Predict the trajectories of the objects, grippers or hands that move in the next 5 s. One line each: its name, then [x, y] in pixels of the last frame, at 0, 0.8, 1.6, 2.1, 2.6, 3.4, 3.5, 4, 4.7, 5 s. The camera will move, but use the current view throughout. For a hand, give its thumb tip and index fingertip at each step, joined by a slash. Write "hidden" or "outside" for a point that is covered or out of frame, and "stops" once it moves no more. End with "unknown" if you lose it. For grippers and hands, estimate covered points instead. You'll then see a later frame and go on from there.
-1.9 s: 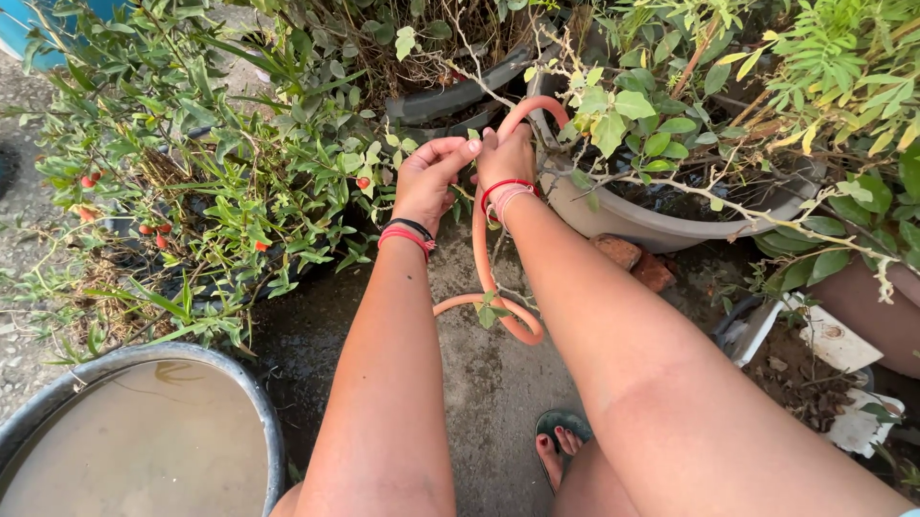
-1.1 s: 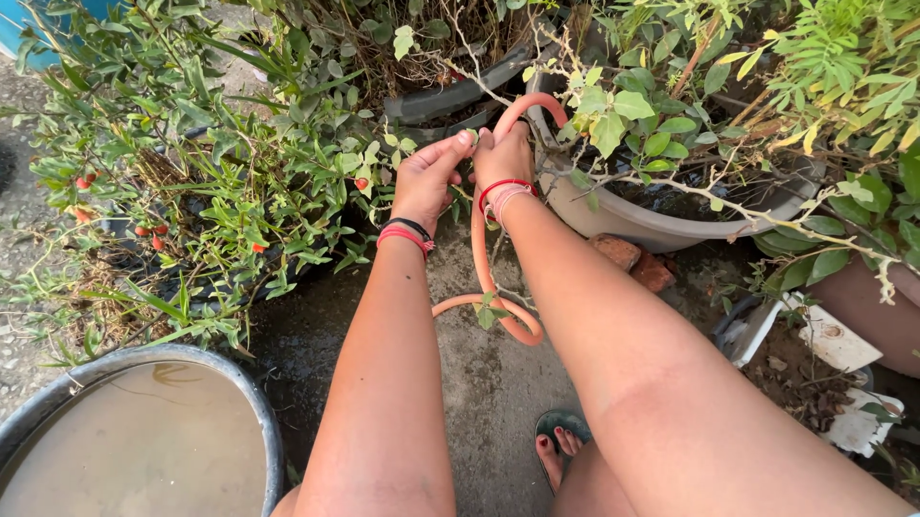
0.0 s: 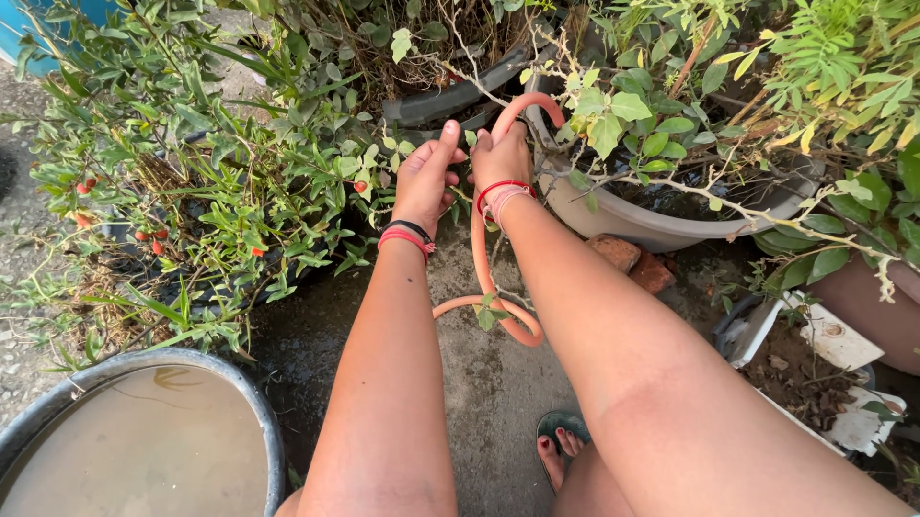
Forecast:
left hand: [449, 126]/[456, 161] [475, 147]/[471, 152] [466, 162]/[471, 173] [475, 180]/[481, 175] [488, 199]/[486, 188] [487, 195]/[485, 191] [486, 194]/[487, 189] [485, 197]/[489, 195] [481, 186]/[476, 184] [487, 182]/[480, 183]
right hand: [480, 131]/[497, 138] [483, 141]/[499, 131] [505, 134]/[519, 143] [514, 154]/[514, 150] [509, 158]/[506, 154] [503, 157]/[498, 154] [501, 158]/[497, 154] stops

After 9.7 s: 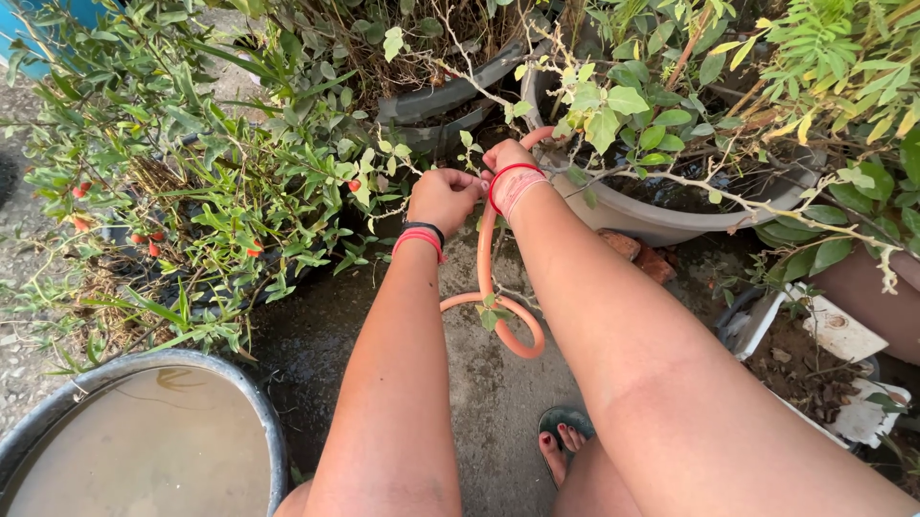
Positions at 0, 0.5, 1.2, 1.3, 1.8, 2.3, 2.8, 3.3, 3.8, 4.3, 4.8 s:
left hand: [482, 188]/[478, 189] [481, 199]/[465, 181] [483, 195]/[459, 163] [483, 195]/[458, 163] [480, 196]/[457, 167] [480, 193]/[457, 166] [482, 193]/[460, 164] [483, 195]/[464, 166] [484, 196]/[465, 167] [485, 195]/[466, 164] [483, 198]/[470, 159]
right hand: [494, 150]/[490, 152] [494, 150]/[489, 154] [488, 151]/[486, 153] [487, 152]/[485, 155] [486, 161]/[483, 159] [483, 162]/[483, 168] [483, 154]/[482, 157] [478, 164]/[481, 165] [479, 164]/[481, 169] [489, 163]/[483, 161] [492, 161]/[483, 159]

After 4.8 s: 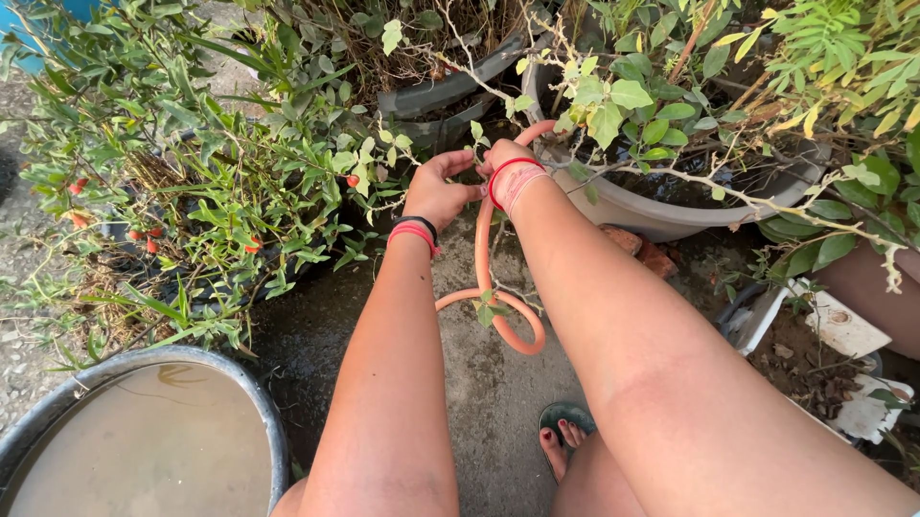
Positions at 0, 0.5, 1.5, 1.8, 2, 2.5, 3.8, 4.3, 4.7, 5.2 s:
left hand: [484, 193]/[471, 154] [480, 196]/[469, 166] [480, 202]/[469, 167] [480, 202]/[470, 161] [480, 204]/[473, 165] [480, 204]/[468, 170] [483, 200]/[471, 165] [483, 202]/[474, 165] [481, 202]/[467, 160] [479, 202]/[474, 179]

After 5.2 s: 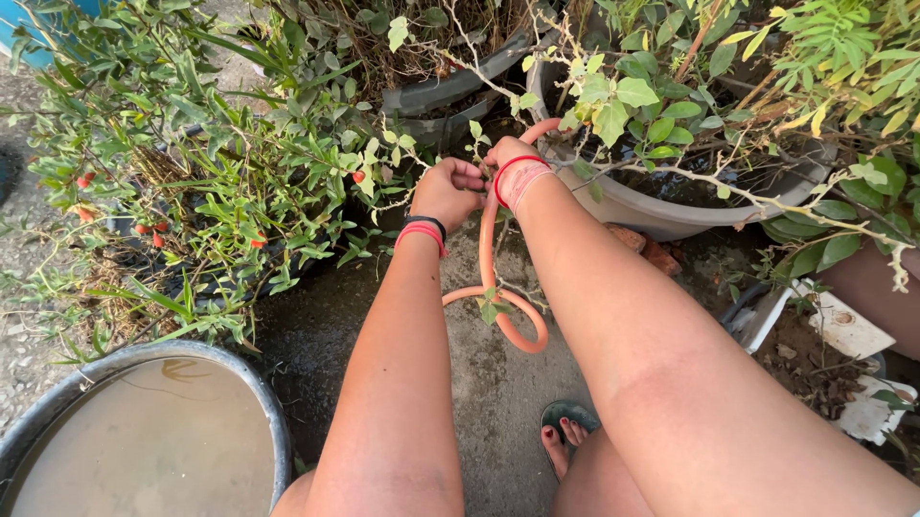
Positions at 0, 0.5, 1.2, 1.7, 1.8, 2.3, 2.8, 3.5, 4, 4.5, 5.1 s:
left hand: [482, 200]/[477, 177] [482, 199]/[477, 175] [482, 191]/[479, 174] [478, 197]/[483, 172] [476, 197]/[483, 172] [478, 197]/[484, 173] [477, 195]/[483, 173] [478, 196]/[484, 173] [480, 194]/[486, 172] [486, 194]/[485, 174] [482, 179]/[478, 168]

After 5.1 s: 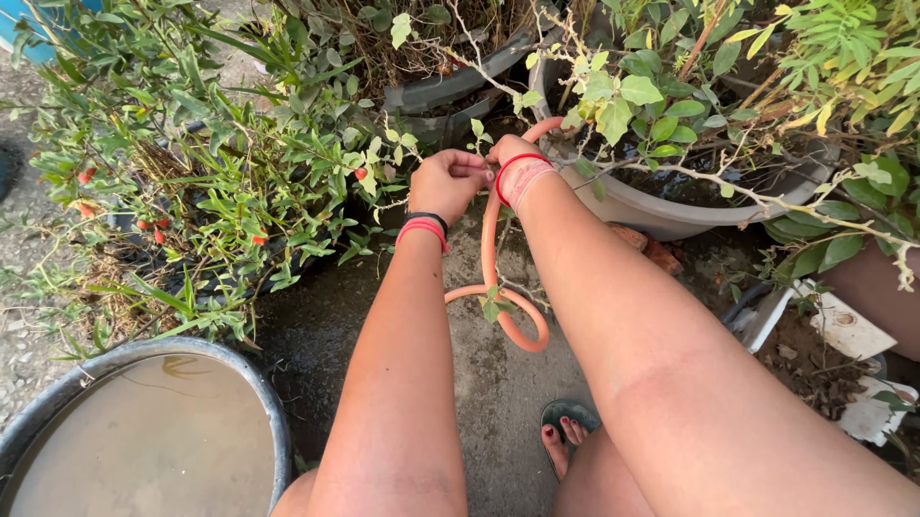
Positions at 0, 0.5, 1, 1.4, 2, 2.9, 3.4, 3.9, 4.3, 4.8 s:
left hand: [484, 177]/[479, 166] [480, 174]/[482, 169] [479, 183]/[481, 172] [478, 185]/[483, 176] [487, 187]/[487, 174] [488, 197]/[488, 176] stops
right hand: [493, 150]/[493, 153] [494, 149]/[491, 154] [493, 150]/[492, 152] [492, 151]/[491, 153] [492, 143]/[490, 146] [497, 134]/[508, 131] [498, 145]/[511, 138] [497, 147]/[506, 144] [496, 148]/[504, 146] [494, 149]/[511, 140]

